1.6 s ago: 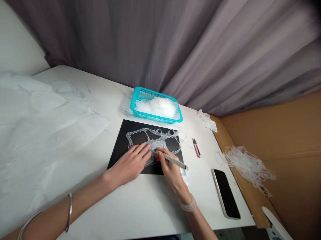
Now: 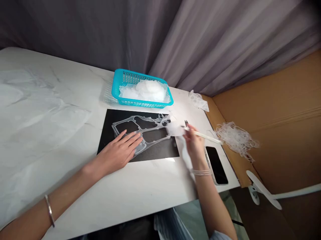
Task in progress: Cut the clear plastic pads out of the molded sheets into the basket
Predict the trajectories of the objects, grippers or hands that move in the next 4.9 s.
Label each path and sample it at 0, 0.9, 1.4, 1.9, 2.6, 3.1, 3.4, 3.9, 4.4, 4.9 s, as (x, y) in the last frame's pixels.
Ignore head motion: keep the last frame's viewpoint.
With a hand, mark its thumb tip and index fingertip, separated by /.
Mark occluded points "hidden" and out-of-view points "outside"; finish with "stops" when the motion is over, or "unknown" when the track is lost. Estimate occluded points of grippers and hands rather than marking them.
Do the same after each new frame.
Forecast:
white craft knife: (202, 135) (163, 127) (167, 126) (167, 126) (172, 129) (172, 129) (171, 127) (165, 131) (164, 134) (168, 95)
mostly cut clear plastic sheet: (141, 133) (134, 145) stops
clear plastic pad: (175, 129) (142, 133) (140, 134) (141, 133) (141, 142) (142, 143) (141, 143) (140, 141) (140, 141) (143, 94)
left hand: (133, 149)/(144, 140) (132, 132)/(137, 132) (132, 133)/(136, 133) (131, 130)/(137, 133) (132, 139)/(131, 124) (132, 140)/(134, 126) (134, 140)/(139, 132) (131, 139)/(137, 130) (131, 138)/(136, 130) (129, 132)/(131, 127)
right hand: (190, 129)/(185, 127) (169, 118)/(149, 121) (171, 121)/(154, 124) (172, 121)/(157, 125) (173, 121)/(157, 128) (173, 121)/(157, 128) (172, 121)/(160, 126) (165, 123)/(155, 130) (163, 124)/(151, 133) (165, 89)/(153, 92)

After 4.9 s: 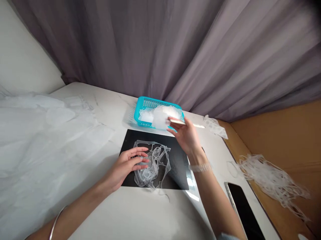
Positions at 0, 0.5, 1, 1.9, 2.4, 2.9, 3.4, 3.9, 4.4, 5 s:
white craft knife: (185, 123) (198, 170) (194, 165) (200, 167) (159, 178) (150, 182) (151, 190) (147, 187) (217, 172) (191, 173)
mostly cut clear plastic sheet: (152, 164) (152, 165) (153, 163) (161, 157) (160, 157) (158, 158) (159, 158) (162, 156) (165, 157) (165, 154)
clear plastic pad: (144, 173) (144, 173) (146, 169) (148, 162) (146, 158) (146, 158) (146, 158) (146, 158) (188, 160) (147, 168)
left hand: (146, 155)/(148, 149) (146, 160)/(150, 154) (148, 171)/(154, 159) (145, 182)/(147, 164) (138, 185)/(142, 168) (137, 185)/(141, 169) (133, 186)/(140, 176) (139, 188)/(144, 170) (143, 186)/(146, 169) (156, 164)/(157, 168)
right hand: (181, 117)/(171, 119) (191, 157)/(178, 159) (191, 154)/(178, 154) (191, 155)/(180, 151) (144, 167)/(140, 165) (141, 171)/(136, 168) (144, 173)/(138, 164) (141, 172)/(133, 161) (208, 159)/(204, 158) (173, 158)/(170, 167)

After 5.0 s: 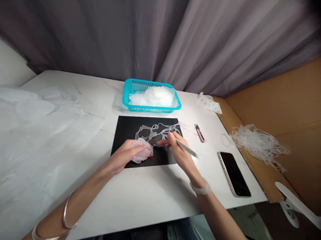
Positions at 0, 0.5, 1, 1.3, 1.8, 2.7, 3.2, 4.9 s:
white craft knife: (185, 147) (179, 145) (177, 144) (171, 145) (174, 145) (180, 147) (173, 141) (241, 148)
mostly cut clear plastic sheet: (158, 134) (158, 136) (159, 131) (162, 130) (161, 129) (161, 128) (161, 125) hidden
clear plastic pad: (142, 150) (133, 140) (136, 140) (138, 144) (139, 145) (142, 143) (146, 137) hidden
left hand: (150, 145)/(153, 148) (137, 132)/(141, 133) (131, 131)/(142, 129) (134, 132)/(145, 131) (135, 133)/(146, 132) (126, 127)/(145, 131) (130, 129)/(140, 130) unknown
right hand: (166, 136)/(165, 145) (164, 135)/(174, 140) (165, 130)/(175, 136) (150, 139)/(163, 141) (153, 138)/(166, 140) (159, 135)/(171, 141) (154, 128)/(167, 135) (242, 151)/(240, 146)

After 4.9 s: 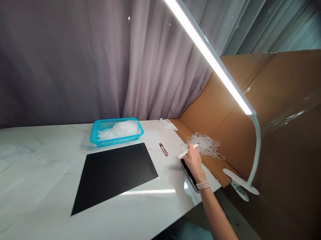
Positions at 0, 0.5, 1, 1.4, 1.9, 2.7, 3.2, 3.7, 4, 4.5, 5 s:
white craft knife: (187, 151) (68, 180) outside outside (46, 175) outside (108, 145) (156, 143) (166, 141) (154, 152) (157, 182)
molded clear plastic sheet of eight pads: hidden hidden hidden outside outside outside (52, 126) (107, 154) (112, 165) (119, 170) (117, 178)
right hand: (188, 153)/(186, 150) (59, 176)/(62, 175) outside outside (14, 180)/(42, 171) unknown

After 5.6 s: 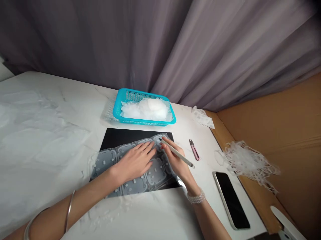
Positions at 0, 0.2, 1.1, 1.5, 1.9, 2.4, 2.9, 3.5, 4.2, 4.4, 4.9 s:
white craft knife: (177, 153) (175, 152) (168, 164) (160, 165) (192, 145) (210, 149) (184, 149) (187, 140) (201, 145) stops
clear plastic pad: (161, 141) (161, 141) (161, 141) (161, 141) (167, 140) (177, 142) (162, 158) (143, 140) (154, 154) stops
left hand: (153, 160)/(156, 149) (153, 161)/(155, 149) (151, 161)/(154, 150) (151, 161)/(154, 149) (150, 160)/(157, 147) (164, 142)/(164, 148) (169, 150)/(168, 154) (143, 131)/(143, 131) (149, 138)/(156, 137) (150, 139)/(158, 139) (149, 139)/(159, 140)
right hand: (164, 144)/(161, 137) (162, 145)/(157, 144) (159, 154)/(153, 149) (157, 151)/(151, 142) (181, 138)/(178, 137) (192, 141)/(186, 138) (166, 143)/(178, 142) (177, 135)/(185, 136) (170, 143)/(186, 143) stops

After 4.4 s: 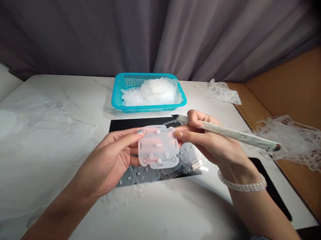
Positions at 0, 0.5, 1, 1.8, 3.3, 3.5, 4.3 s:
white craft knife: (226, 132) (222, 130) (222, 130) (241, 135) (224, 134) (235, 122) (171, 149)
clear plastic pad: (159, 147) (158, 146) (160, 144) (154, 141) (174, 126) (198, 107) hidden
left hand: (147, 130)/(159, 127) (145, 129)/(160, 128) (145, 129)/(157, 128) (135, 120)/(161, 125) (136, 124)/(145, 123) unknown
right hand: (174, 133)/(200, 130) (173, 131)/(199, 129) (174, 129)/(199, 127) (188, 113)/(209, 124) (190, 120)/(209, 123) (207, 101)/(223, 109) (149, 142)/(150, 138)

